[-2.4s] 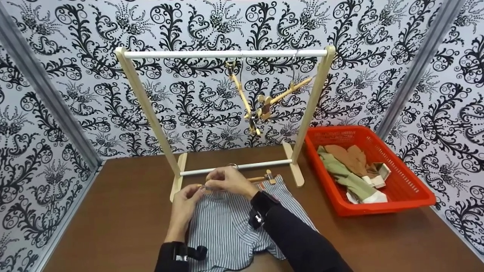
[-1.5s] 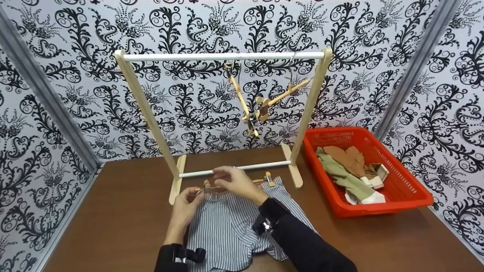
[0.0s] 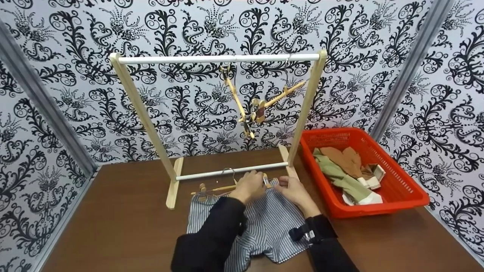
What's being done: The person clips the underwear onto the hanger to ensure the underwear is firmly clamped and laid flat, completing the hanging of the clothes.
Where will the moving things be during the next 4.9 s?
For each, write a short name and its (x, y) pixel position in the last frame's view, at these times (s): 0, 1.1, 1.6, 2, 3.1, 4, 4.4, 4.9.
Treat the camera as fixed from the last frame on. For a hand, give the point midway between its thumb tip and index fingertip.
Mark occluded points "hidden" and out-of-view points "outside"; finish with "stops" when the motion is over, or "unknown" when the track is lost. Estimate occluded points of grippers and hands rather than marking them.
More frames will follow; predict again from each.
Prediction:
left hand: (264, 184) (264, 185) (265, 183) (268, 175) (268, 172) (267, 167) (267, 167) (269, 172)

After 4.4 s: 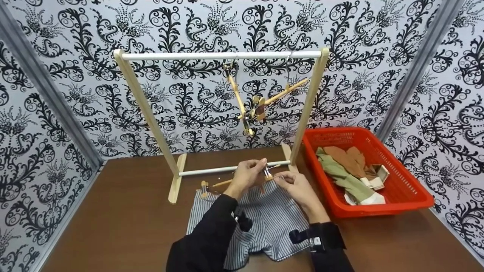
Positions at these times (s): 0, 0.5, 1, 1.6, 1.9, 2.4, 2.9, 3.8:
striped boxer shorts: (255, 223) (254, 222) (254, 221) (252, 223) (250, 225) (246, 229) stops
wooden clip hanger: (234, 181) (234, 182) (234, 182) (235, 185) (236, 185) (240, 188) stops
left hand: (268, 165) (270, 169) (270, 172) (271, 174) (262, 173) (247, 175) (238, 187) (234, 196)
right hand: (276, 181) (278, 176) (278, 176) (279, 177) (281, 176) (281, 172) (270, 183) (262, 202)

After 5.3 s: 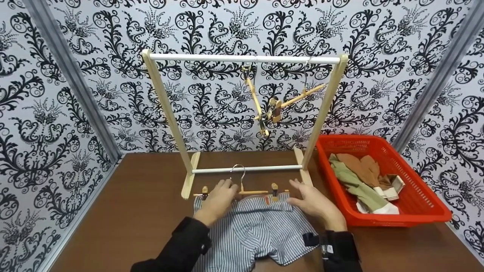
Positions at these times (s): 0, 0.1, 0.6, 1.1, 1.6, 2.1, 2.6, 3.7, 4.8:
striped boxer shorts: (253, 230) (253, 230) (248, 226) (245, 209) (247, 195) (249, 190) (252, 194) (221, 182) (193, 171)
wooden clip hanger: (243, 193) (243, 193) (242, 185) (240, 167) (238, 151) (239, 147) (238, 149) (210, 121) (179, 99)
left hand: (235, 196) (234, 195) (231, 185) (227, 167) (226, 149) (229, 141) (223, 144) (205, 114) (174, 88)
right hand: (290, 191) (289, 192) (282, 190) (280, 185) (278, 177) (276, 172) (268, 175) (218, 154) (183, 121)

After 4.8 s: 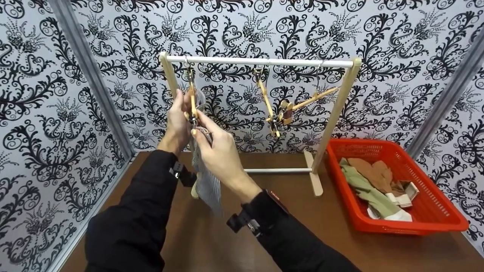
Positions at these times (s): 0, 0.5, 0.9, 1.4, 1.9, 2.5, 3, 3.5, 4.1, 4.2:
striped boxer shorts: (204, 170) (202, 171) (200, 171) (191, 142) stops
wooden clip hanger: (193, 100) (185, 93) (184, 99) (184, 102) (183, 98) stops
left hand: (188, 89) (185, 87) (179, 90) (176, 90) (164, 81) (265, 182) (341, 228) (362, 212) (369, 216) (368, 215)
right hand: (197, 122) (187, 115) (188, 119) (192, 136) (256, 168) (348, 169) unknown

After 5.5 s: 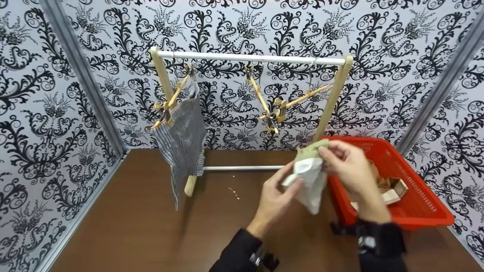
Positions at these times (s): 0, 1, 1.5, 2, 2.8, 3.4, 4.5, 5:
green underwear with white waistband: (311, 174) (262, 193) (254, 197) (259, 199) (260, 202) (260, 206) (295, 198) (302, 200)
left hand: (301, 173) (257, 175) (252, 173) (258, 174) (261, 181) (254, 177) (295, 227) (268, 221)
right hand: (319, 150) (281, 175) (272, 182) (264, 185) (280, 182) (265, 193) (305, 168) (333, 163)

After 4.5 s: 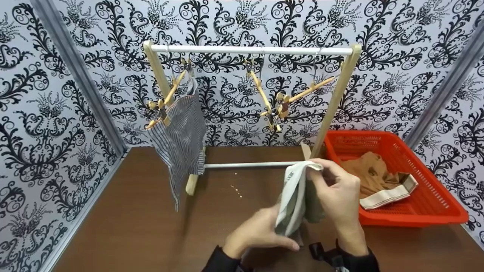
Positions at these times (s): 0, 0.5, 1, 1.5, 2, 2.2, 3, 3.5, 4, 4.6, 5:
green underwear with white waistband: (299, 202) (307, 203) (295, 194) (278, 202) (272, 207) (272, 205) (274, 196) (277, 204) (275, 215) (267, 219) (266, 222)
left hand: (300, 227) (272, 220) (240, 178) (212, 170) (200, 170) (199, 169) (208, 167) (207, 168) (213, 171) (221, 181) (220, 186)
right hand: (310, 166) (340, 160) (351, 161) (344, 171) (345, 178) (344, 179) (345, 171) (351, 169) (340, 175) (317, 184) (312, 188)

